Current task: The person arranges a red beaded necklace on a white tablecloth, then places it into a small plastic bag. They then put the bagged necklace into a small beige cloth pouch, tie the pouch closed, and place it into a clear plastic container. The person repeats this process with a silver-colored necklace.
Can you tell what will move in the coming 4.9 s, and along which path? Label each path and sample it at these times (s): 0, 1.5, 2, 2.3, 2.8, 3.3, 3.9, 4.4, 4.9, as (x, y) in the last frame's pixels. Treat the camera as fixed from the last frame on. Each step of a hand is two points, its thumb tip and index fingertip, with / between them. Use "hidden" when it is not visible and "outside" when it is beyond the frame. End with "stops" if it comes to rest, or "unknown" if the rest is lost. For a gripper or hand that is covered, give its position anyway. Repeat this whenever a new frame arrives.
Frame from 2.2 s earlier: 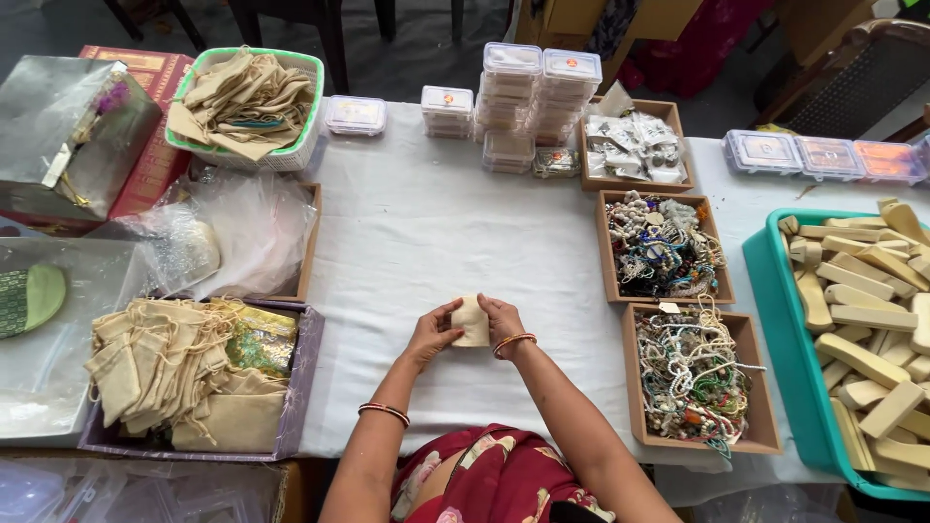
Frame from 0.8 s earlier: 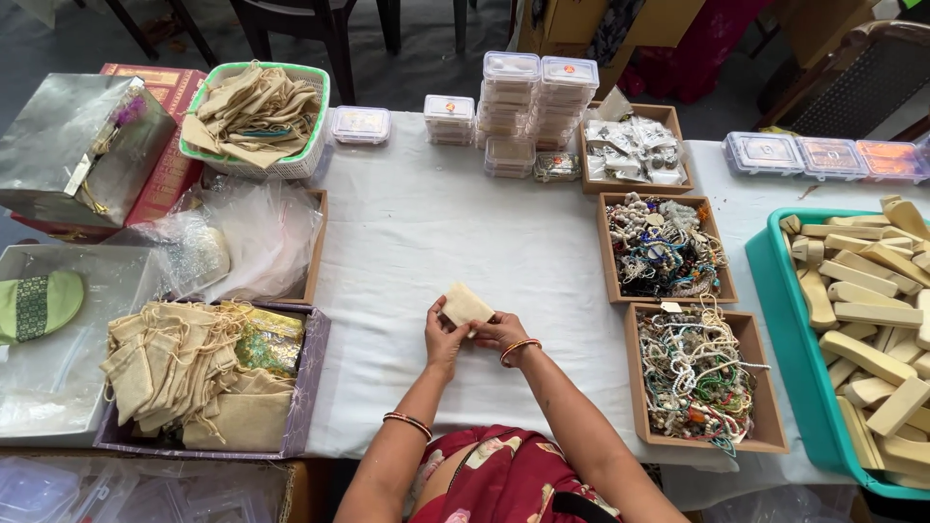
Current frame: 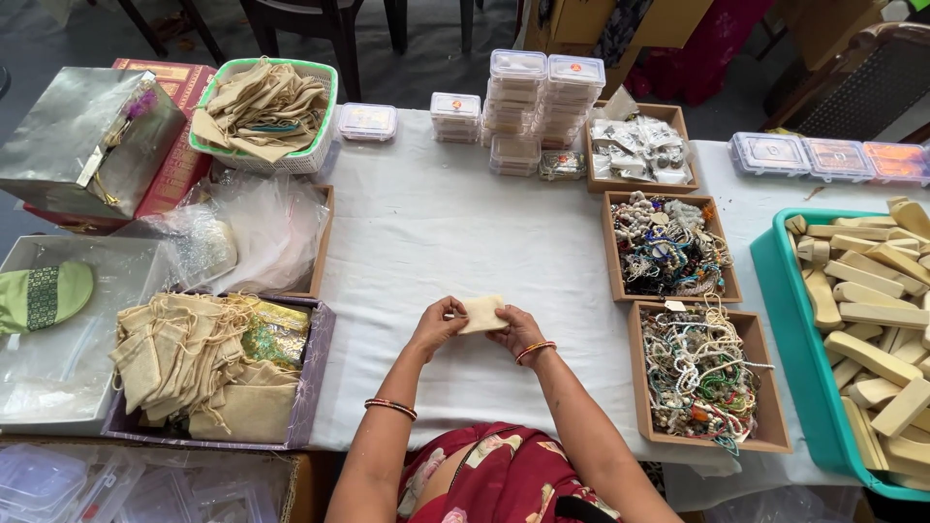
small beige cloth pouch: (482, 314) (477, 327) (478, 330) (479, 335) (482, 333) (486, 347) (472, 318) (483, 311) (487, 327)
left hand: (468, 319)/(464, 312) (477, 323)/(473, 309) (469, 315)/(467, 316) (464, 314)/(461, 311) (411, 291)/(407, 264) (485, 333)/(481, 324) (477, 323)/(473, 301) (477, 332)/(471, 300) (474, 341)/(479, 325)
right hand: (497, 306)/(494, 310) (486, 319)/(486, 309) (491, 311)/(493, 311) (492, 313)/(493, 310) (494, 313)/(494, 313) (488, 313)/(492, 304) (471, 323)/(472, 295) (471, 362)/(478, 317) (490, 319)/(495, 307)

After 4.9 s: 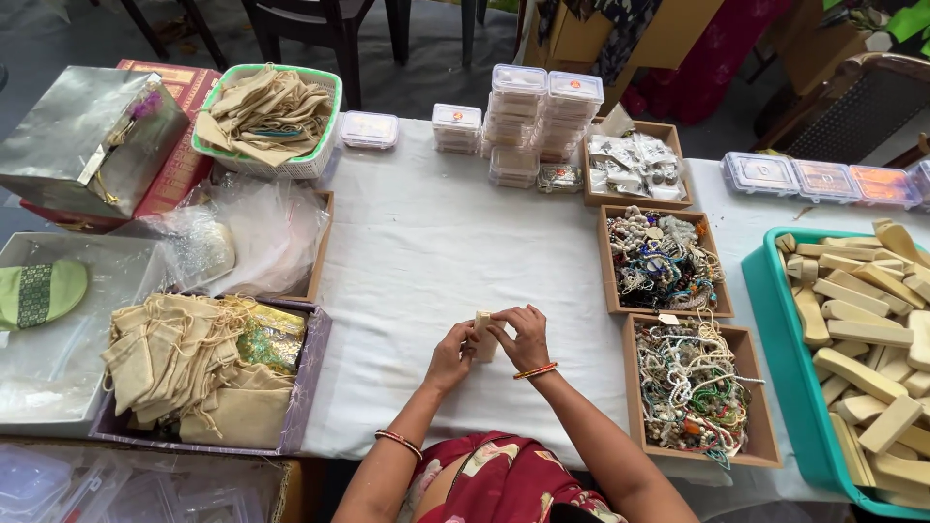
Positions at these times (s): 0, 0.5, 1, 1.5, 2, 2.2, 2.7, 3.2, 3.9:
small beige cloth pouch: (485, 336) (484, 331) (491, 329) (494, 331) (499, 349) (504, 349) (510, 351) (477, 309) (470, 325)
left hand: (471, 349)/(477, 333) (470, 343)/(476, 329) (470, 338)/(486, 326) (477, 344)/(490, 332) (481, 355)/(491, 346) (484, 355)/(492, 347) (491, 361)/(508, 332) (473, 329)/(473, 290) (448, 362)/(452, 333)
right hand: (488, 327)/(493, 316) (491, 335)/(496, 325) (497, 345)/(496, 331) (498, 340)/(496, 333) (504, 336)/(507, 329) (507, 331)/(513, 321) (514, 311)/(512, 304) (493, 331)/(493, 320) (489, 318)/(479, 314)

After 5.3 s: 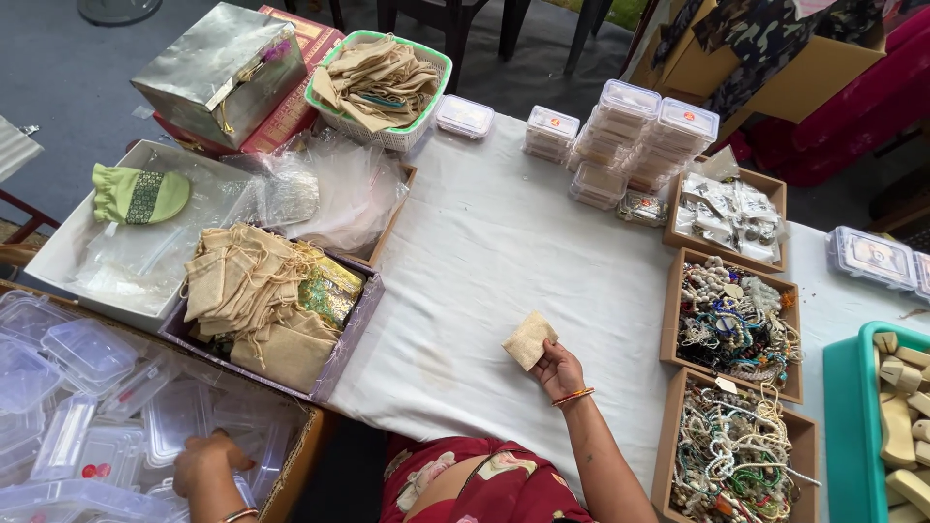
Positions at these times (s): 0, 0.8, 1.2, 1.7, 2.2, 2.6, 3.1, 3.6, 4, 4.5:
small beige cloth pouch: (529, 341) (535, 342) (537, 328) (554, 306) (574, 293) (527, 311) (525, 326) (518, 319) stops
clear plastic container with red sticker: hidden (415, 298) (514, 313) (531, 305) (519, 318) (515, 323) (520, 320) (518, 308) stops
left hand: (253, 461)/(219, 444) (383, 289)/(414, 268) (514, 314)/(490, 273) (530, 308)/(503, 286) (510, 347)/(507, 289) (506, 350)/(506, 294) (510, 351)/(507, 295) (507, 341)/(508, 322) (506, 336)/(513, 315) (516, 354)/(512, 329)
right hand: (548, 339)/(537, 334) (553, 341)/(542, 335) (547, 331)/(538, 318) (552, 325)/(558, 314) (578, 307)/(580, 293) (536, 314)/(539, 307) (532, 327)/(550, 327) (525, 324)/(543, 324) (538, 331)/(538, 330) (523, 341)/(534, 327)

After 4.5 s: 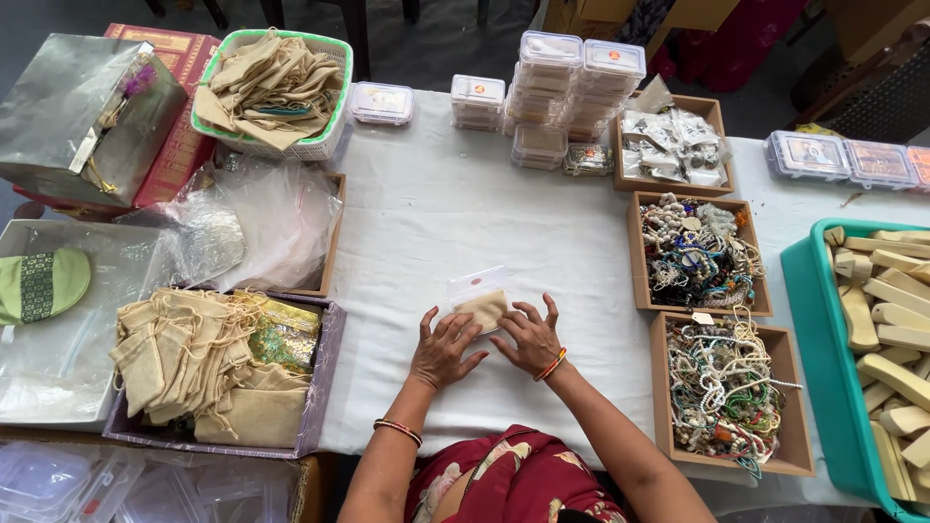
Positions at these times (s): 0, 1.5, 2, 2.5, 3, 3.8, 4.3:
clear plastic container with red sticker: (478, 307) (484, 316) (560, 199) (585, 150) (589, 147) stops
left hand: (487, 352)/(478, 327) (483, 340)/(474, 312) (488, 347)/(473, 301) (483, 351)/(466, 315) (484, 346)/(468, 316) (483, 337)/(470, 303) (483, 341)/(470, 307)
right hand: (491, 337)/(499, 320) (496, 337)/(497, 310) (568, 220)/(567, 192) (593, 166)/(587, 143) (581, 171)/(581, 165) (558, 385)/(556, 357) (761, 334)/(767, 332)

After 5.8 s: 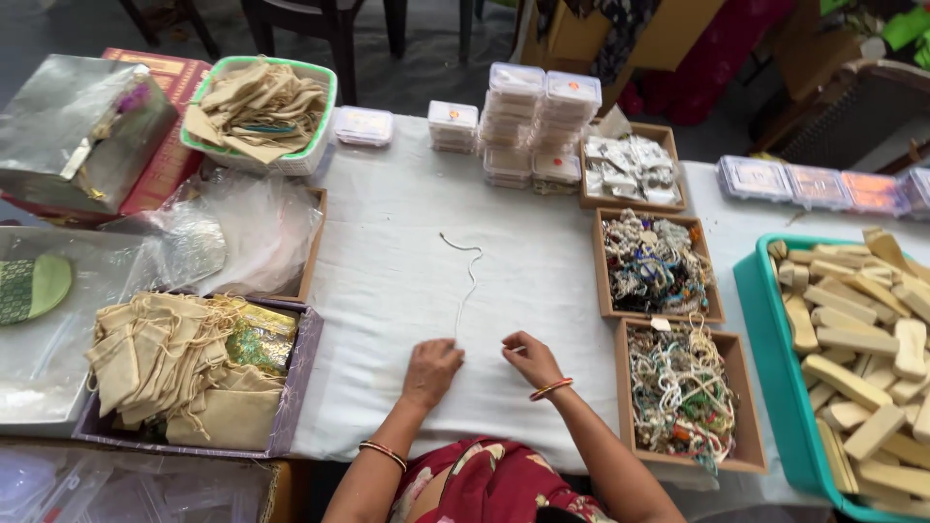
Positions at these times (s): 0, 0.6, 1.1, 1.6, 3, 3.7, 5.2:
thin silver necklace: (471, 285) (458, 311) (441, 290) (450, 293) (463, 293) (460, 306) (456, 295)
left hand: (457, 364)/(460, 355) (385, 342)/(386, 337) (366, 285)/(362, 269) (390, 308)/(372, 279) (406, 310)/(392, 278) stops
right hand: (502, 349)/(503, 343) (504, 304)/(512, 294) (437, 323)/(447, 289) (505, 307)/(528, 279) (454, 321)/(471, 288) (569, 311)/(569, 310) (506, 304)/(531, 277)

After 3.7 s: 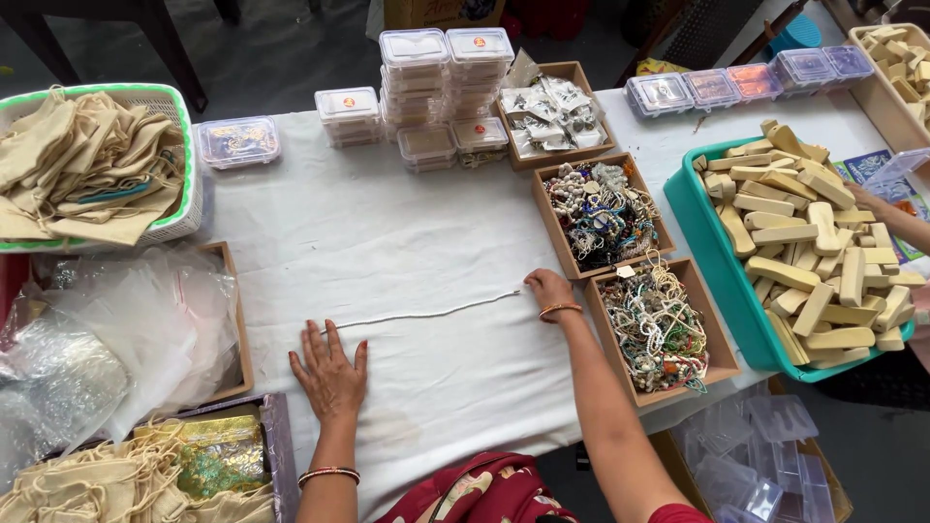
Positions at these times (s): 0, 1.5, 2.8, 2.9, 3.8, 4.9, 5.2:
thin silver necklace: (421, 315) (413, 306) (426, 307) (426, 307) (421, 307) (387, 305) (413, 302)
left hand: (364, 343)/(327, 321) (366, 344)/(331, 321) (359, 319)/(307, 307) (425, 320)/(388, 289) (449, 342)/(424, 302) (346, 338)/(307, 315) (351, 338)/(313, 314)
right hand: (529, 278)/(528, 277) (468, 295)/(483, 258) (497, 292)/(510, 260) (496, 292)/(509, 259) (491, 292)/(505, 259) (485, 290)/(486, 287) (507, 283)/(509, 271)

